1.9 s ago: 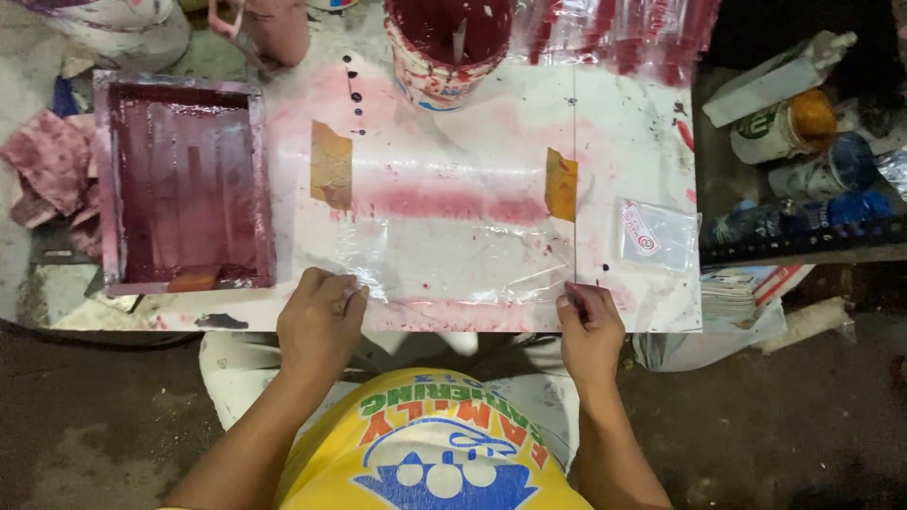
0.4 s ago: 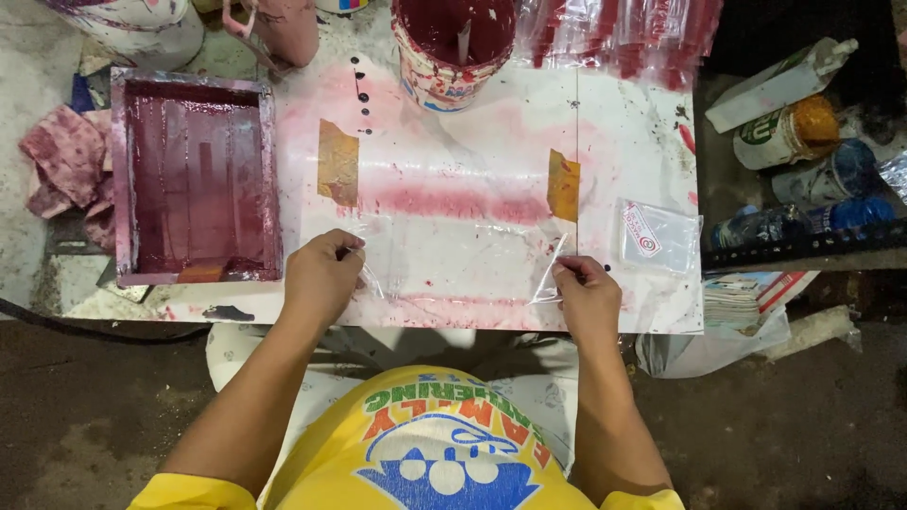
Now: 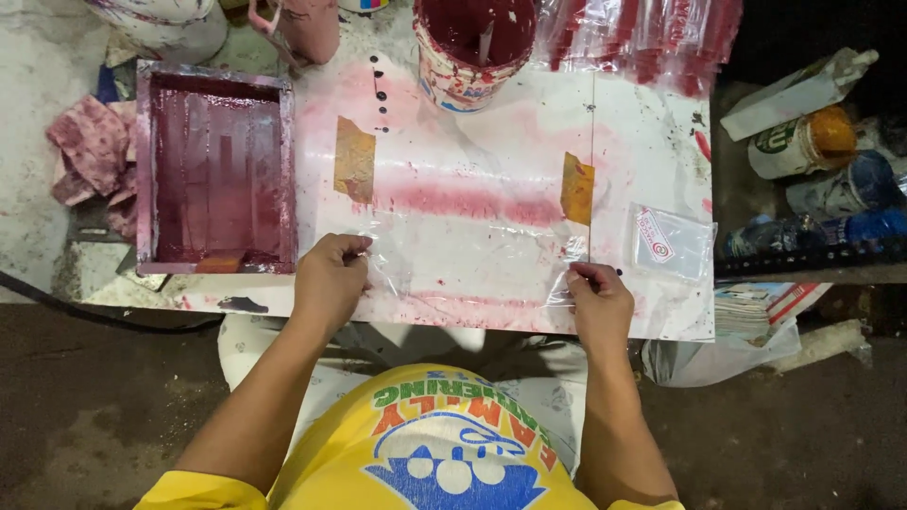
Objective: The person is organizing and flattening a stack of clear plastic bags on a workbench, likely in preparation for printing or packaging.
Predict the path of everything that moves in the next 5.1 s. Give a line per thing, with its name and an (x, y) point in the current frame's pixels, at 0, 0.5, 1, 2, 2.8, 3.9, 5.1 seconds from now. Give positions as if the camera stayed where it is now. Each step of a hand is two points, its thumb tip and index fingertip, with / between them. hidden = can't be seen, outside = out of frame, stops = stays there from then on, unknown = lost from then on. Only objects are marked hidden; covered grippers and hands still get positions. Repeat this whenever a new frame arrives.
left hand: (361, 268)/(369, 253) (358, 263)/(366, 246) (351, 258)/(360, 237) (346, 265)/(349, 233) (341, 263)/(342, 233) (427, 308)/(388, 249) (442, 309)/(415, 248)
right hand: (573, 276)/(575, 266) (578, 274)/(581, 262) (564, 276)/(572, 259) (554, 277)/(563, 259) (547, 280)/(560, 263) (546, 282)/(558, 269) (553, 279)/(562, 266)

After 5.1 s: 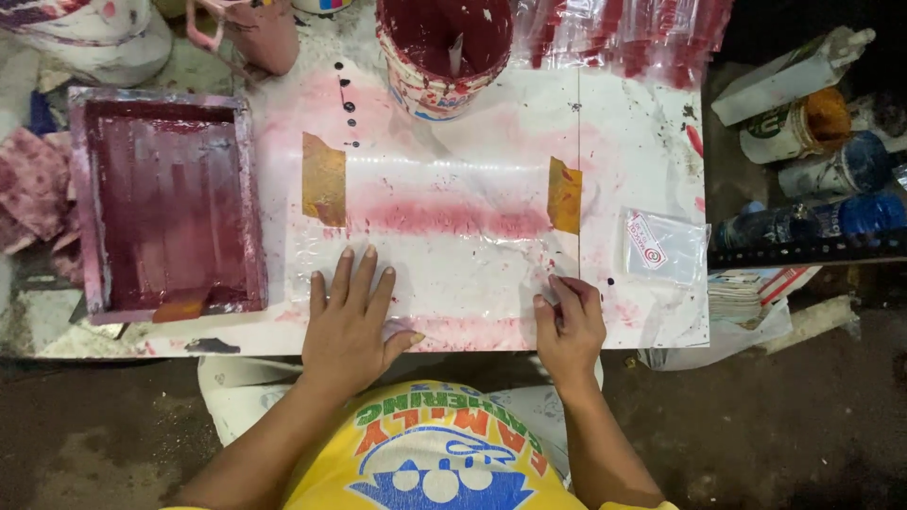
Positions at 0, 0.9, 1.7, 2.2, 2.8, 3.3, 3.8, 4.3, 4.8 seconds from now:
right hand: (539, 295)/(548, 281) (534, 303)/(538, 289) (534, 298)/(537, 288) (538, 302)/(539, 299) (537, 299)/(543, 303) (548, 300)/(557, 293) (559, 299)/(566, 285) (554, 299)/(565, 282) (550, 296)/(562, 279)

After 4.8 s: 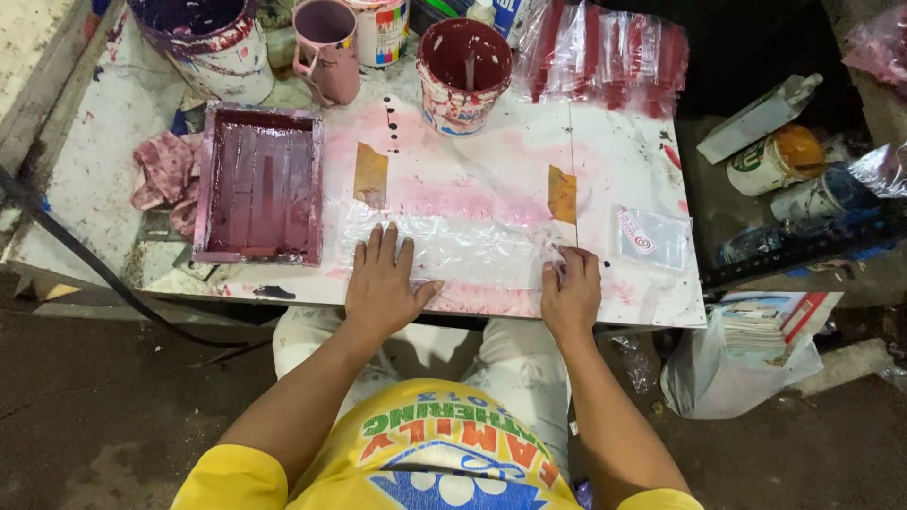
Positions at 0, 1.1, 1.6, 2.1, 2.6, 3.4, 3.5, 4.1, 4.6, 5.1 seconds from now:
right hand: (548, 266)/(558, 252) (543, 266)/(553, 250) (540, 269)/(551, 254) (536, 273)/(547, 256) (534, 270)/(547, 254) (517, 274)/(529, 248) (514, 271)/(525, 247) (495, 282)/(511, 251) stops

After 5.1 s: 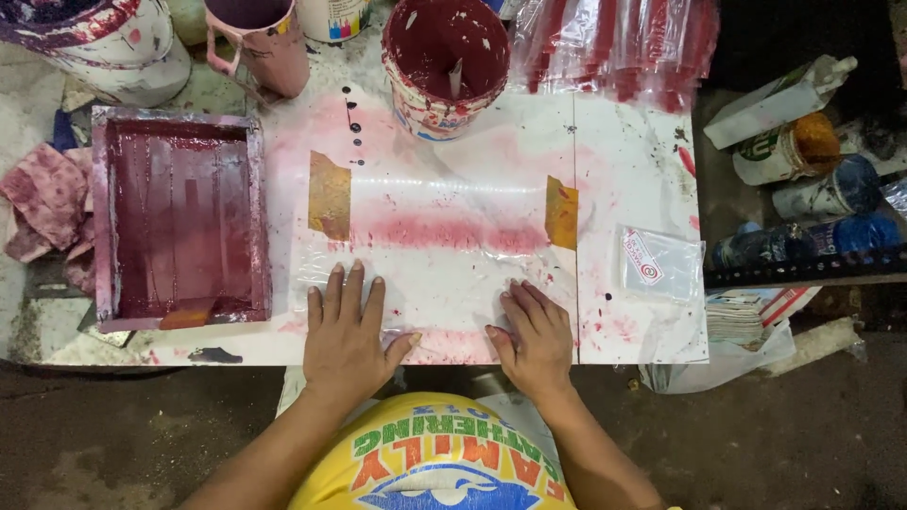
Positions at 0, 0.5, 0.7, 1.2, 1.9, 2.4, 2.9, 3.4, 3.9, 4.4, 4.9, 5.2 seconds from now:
right hand: (486, 327)/(501, 298) (488, 326)/(501, 297) (488, 326)/(501, 297) (490, 325)/(503, 296) (493, 320)/(512, 295) (493, 320)/(513, 296) (495, 317)/(514, 293) (496, 315)/(518, 285) (530, 306)/(548, 283) (524, 281)/(559, 247) (548, 279)/(579, 249) (548, 293)/(559, 272)

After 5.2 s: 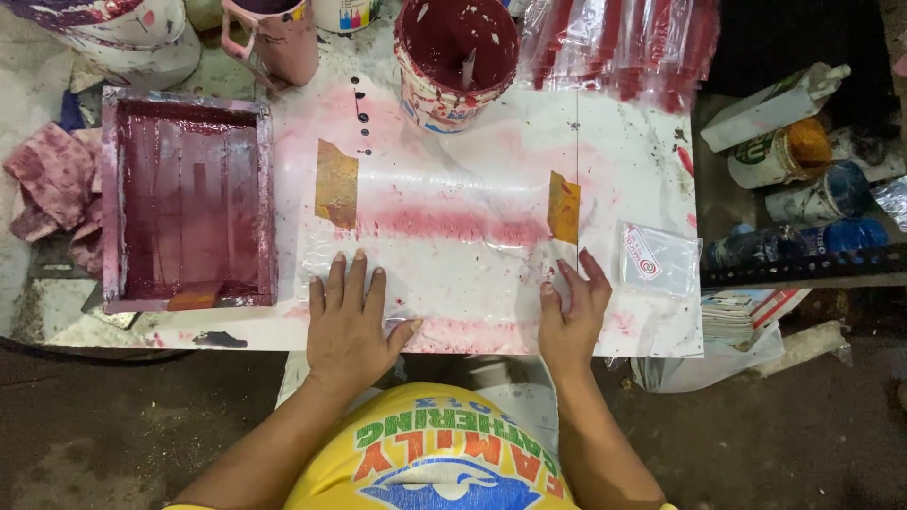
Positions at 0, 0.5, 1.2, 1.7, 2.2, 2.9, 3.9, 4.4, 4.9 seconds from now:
left hand: (417, 320)/(380, 273) (417, 323)/(386, 272) (422, 332)/(386, 274) (419, 331)/(385, 272) (397, 322)/(357, 263) (396, 315)/(360, 269) stops
right hand: (549, 286)/(560, 265) (527, 292)/(541, 270) (529, 296)/(545, 266) (532, 299)/(547, 273) (536, 312)/(542, 298) (530, 313)/(536, 302) (518, 315)/(529, 298) stops

